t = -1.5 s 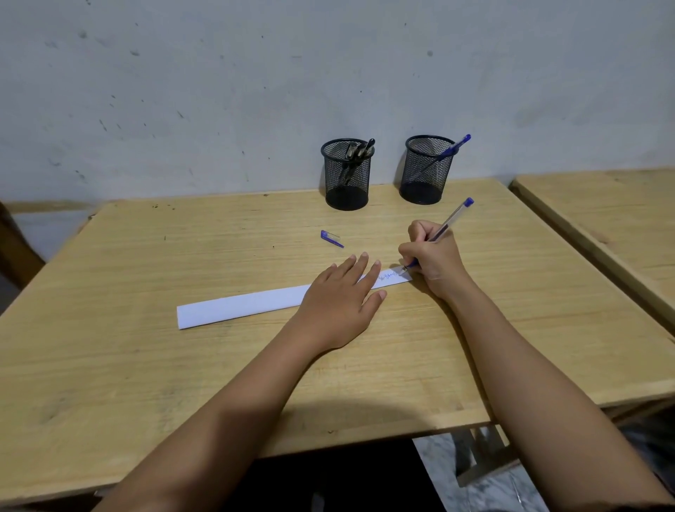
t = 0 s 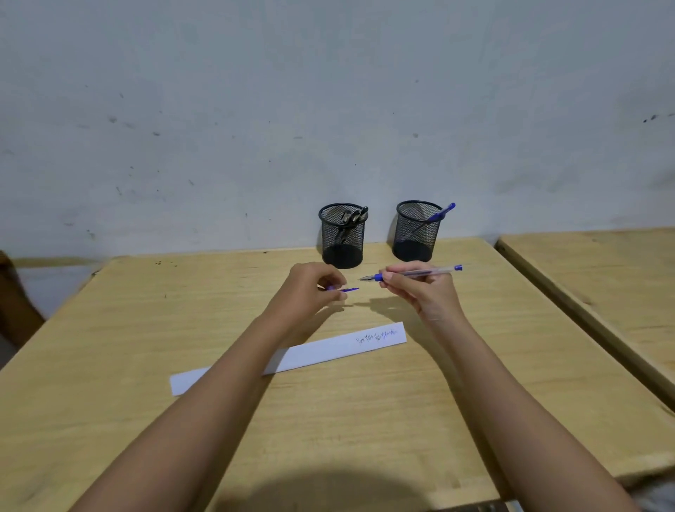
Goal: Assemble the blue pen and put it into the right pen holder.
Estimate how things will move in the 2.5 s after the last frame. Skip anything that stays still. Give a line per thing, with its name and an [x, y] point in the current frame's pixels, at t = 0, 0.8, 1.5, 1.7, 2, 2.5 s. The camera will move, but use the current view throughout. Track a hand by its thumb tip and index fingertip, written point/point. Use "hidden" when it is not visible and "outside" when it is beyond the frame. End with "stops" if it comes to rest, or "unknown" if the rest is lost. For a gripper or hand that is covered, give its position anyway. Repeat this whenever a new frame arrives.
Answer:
blue pen with clear barrel: [412, 272] [414, 266] [383, 276] [391, 278] [474, 244] [491, 186]
blue pen cap: [340, 288] [362, 273] [346, 271] [369, 257] [509, 220] [516, 175]
left hand: [345, 298]/[345, 289] [357, 277]/[357, 267] [338, 268]/[336, 262] [364, 245]/[363, 236] [410, 215]/[410, 216] [435, 236]/[417, 215]
right hand: [384, 277]/[385, 269] [380, 273]/[381, 264] [395, 284]/[397, 273] [398, 295]/[393, 282] [449, 257]/[460, 247] [464, 195]/[474, 190]

